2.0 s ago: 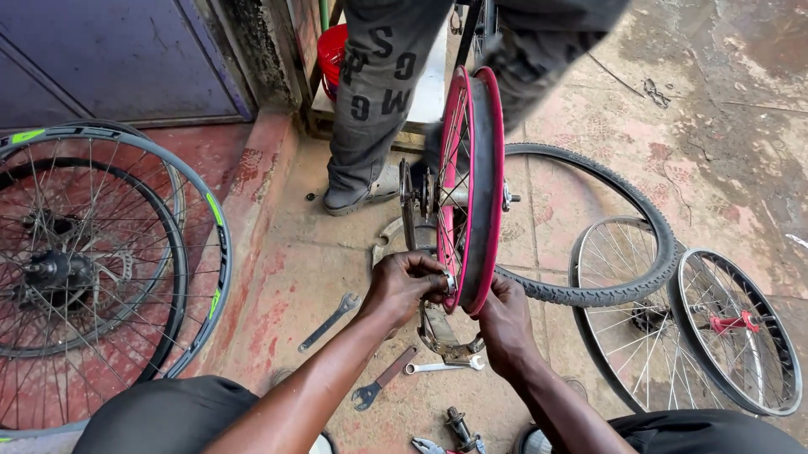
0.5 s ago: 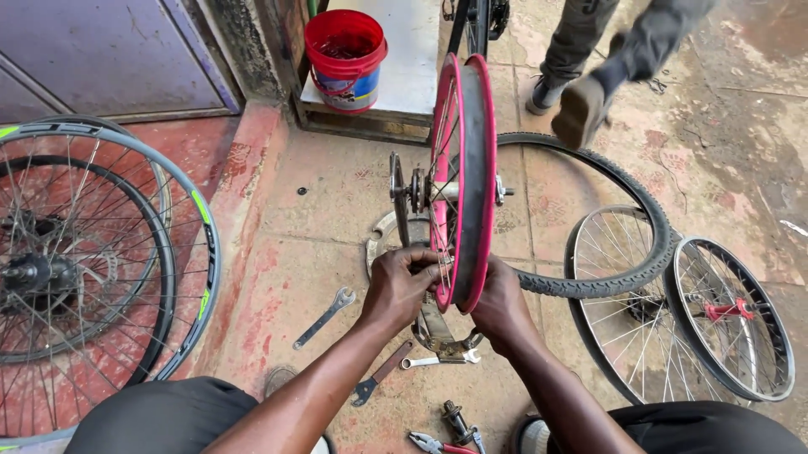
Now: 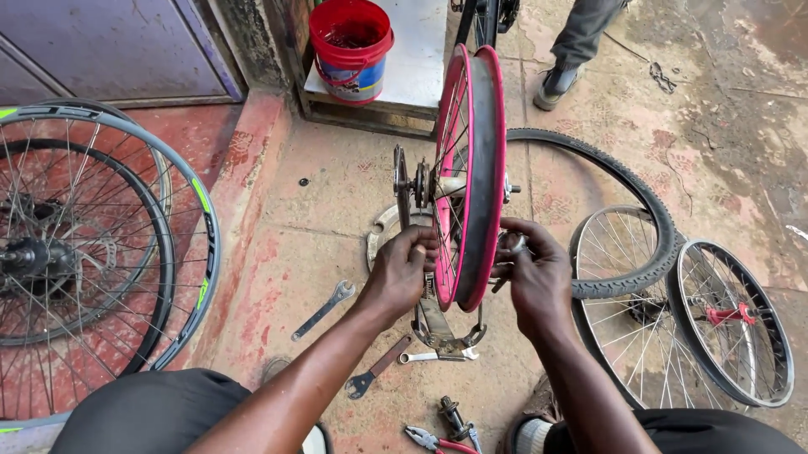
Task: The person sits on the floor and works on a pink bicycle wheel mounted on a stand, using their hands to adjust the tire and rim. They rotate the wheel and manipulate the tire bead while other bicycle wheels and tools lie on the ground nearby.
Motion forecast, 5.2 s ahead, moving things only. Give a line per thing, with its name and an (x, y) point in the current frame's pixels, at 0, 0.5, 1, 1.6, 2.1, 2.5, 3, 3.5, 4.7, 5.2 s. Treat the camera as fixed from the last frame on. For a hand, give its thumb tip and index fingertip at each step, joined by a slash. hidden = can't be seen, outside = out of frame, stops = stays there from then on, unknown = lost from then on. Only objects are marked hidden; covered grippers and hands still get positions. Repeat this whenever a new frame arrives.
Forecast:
small round metal spoke wrench: (515, 243) (516, 238) (521, 280) (527, 284) (524, 290) (520, 286) (521, 283) (519, 283) hidden hidden
left hand: (421, 249)/(433, 237) (390, 239)/(411, 238) (402, 227)/(413, 236) (429, 236)/(439, 250) (411, 223)/(430, 244) (415, 228)/(428, 246) (404, 206)/(428, 232) (419, 210)/(437, 200) (419, 225)/(432, 245) (429, 225)/(416, 222)
right hand: (512, 236)/(502, 218) (529, 247)/(513, 217) (461, 297)/(484, 270) (477, 296)/(492, 291) (479, 315)/(496, 302) (452, 301)/(470, 294) (466, 315)/(484, 290) (448, 301)/(470, 296) (471, 317)/(480, 302) (455, 312)/(497, 313)

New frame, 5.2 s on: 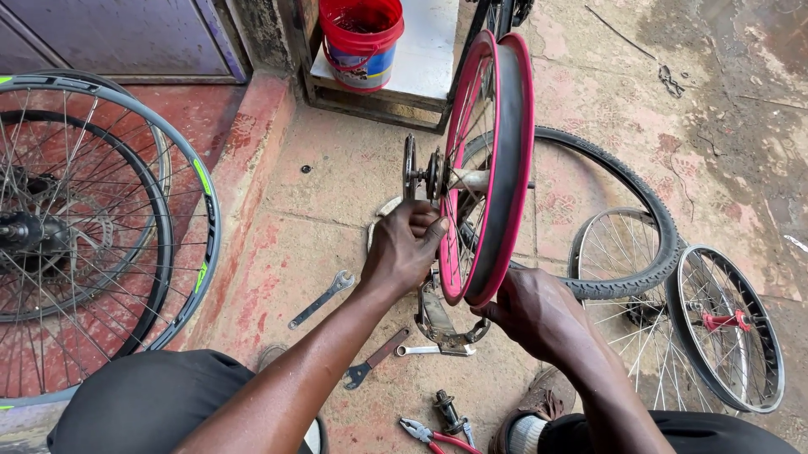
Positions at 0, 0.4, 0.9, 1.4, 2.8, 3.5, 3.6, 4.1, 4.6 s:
left hand: (441, 218)/(427, 215) (435, 224)/(437, 216) (462, 226)/(467, 254) (469, 242)/(448, 243) (443, 236)/(441, 232) (422, 221)/(441, 208) (421, 222)/(440, 211) (452, 251)/(456, 234) (454, 255)/(461, 236)
right hand: (464, 307)/(506, 310) (470, 306)/(507, 310) (486, 268)/(489, 279) (486, 257)/(481, 262) (486, 260)/(482, 275) (486, 262)/(483, 277) (486, 262)/(483, 276) (485, 263)/(483, 276) (478, 264)/(472, 270)

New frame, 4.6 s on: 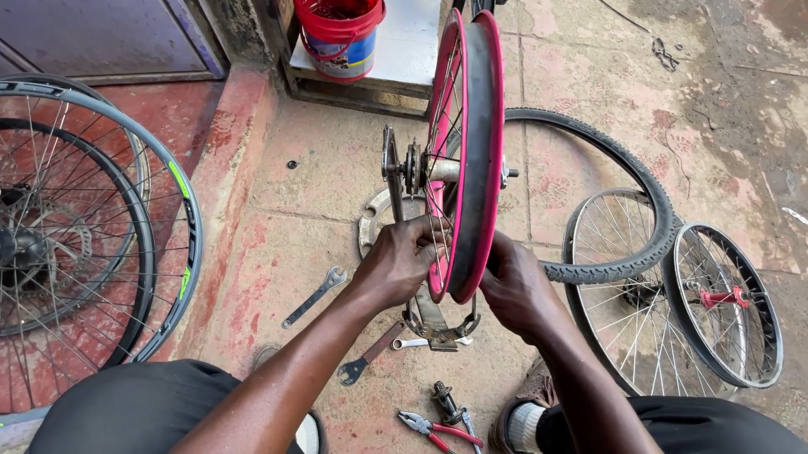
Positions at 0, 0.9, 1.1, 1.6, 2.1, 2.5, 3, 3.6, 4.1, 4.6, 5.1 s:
pink bicycle wheel: (465, 158) (455, 154) (451, 155) (462, 160) (466, 156) (463, 162) (478, 159) (489, 155) (483, 158) (479, 159) (473, 160)
left hand: (436, 250)/(444, 230) (434, 234)/(431, 255) (424, 241)/(427, 255) (417, 233)/(424, 237) (424, 245)/(426, 256) (421, 234)/(426, 237) (427, 244)/(427, 252) (436, 241)/(430, 251) (434, 238)/(428, 247) (434, 257)/(433, 251) (420, 255)/(428, 248)
right hand: (459, 259)/(454, 265) (453, 251)/(451, 246) (464, 250)/(457, 245) (449, 254)/(454, 248) (446, 252)/(457, 248) (488, 263)/(482, 255) (459, 251)/(455, 242) (437, 252)/(435, 239) (452, 260)/(449, 244) (460, 255)/(461, 243) (453, 257)/(459, 249)

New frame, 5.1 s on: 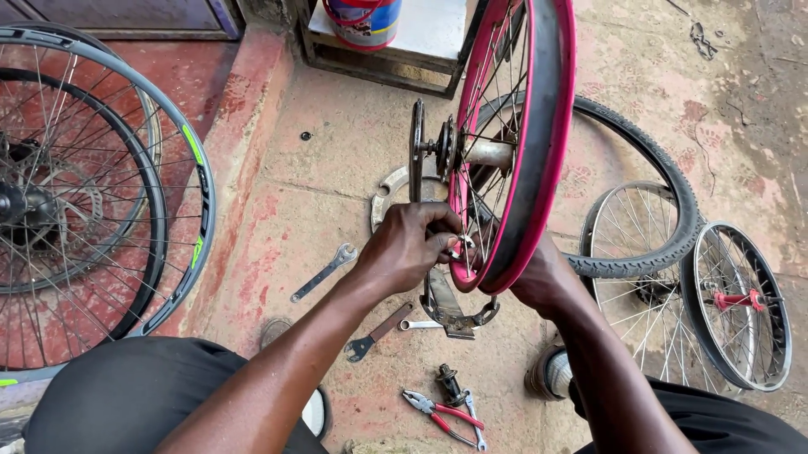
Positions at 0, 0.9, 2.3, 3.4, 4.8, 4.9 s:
pink bicycle wheel: (510, 144) (499, 144) (489, 135) (494, 144) (513, 139) (516, 140)
left hand: (446, 239)/(455, 233) (461, 230)/(449, 216) (453, 223)/(463, 210) (454, 228)/(450, 222) (437, 205)/(446, 217) (450, 218)/(450, 210)

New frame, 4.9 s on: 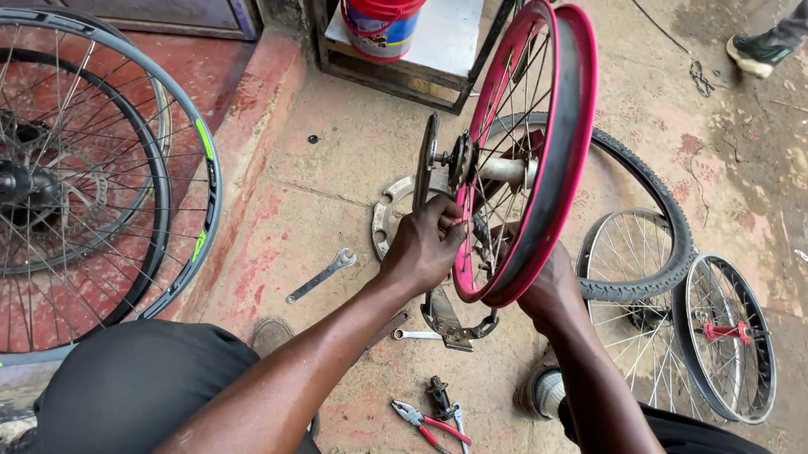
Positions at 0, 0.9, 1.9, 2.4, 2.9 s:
left hand: (455, 228)/(455, 220) (464, 233)/(467, 232) (466, 229)/(468, 233) (450, 194)/(420, 202) (469, 220)/(458, 228)

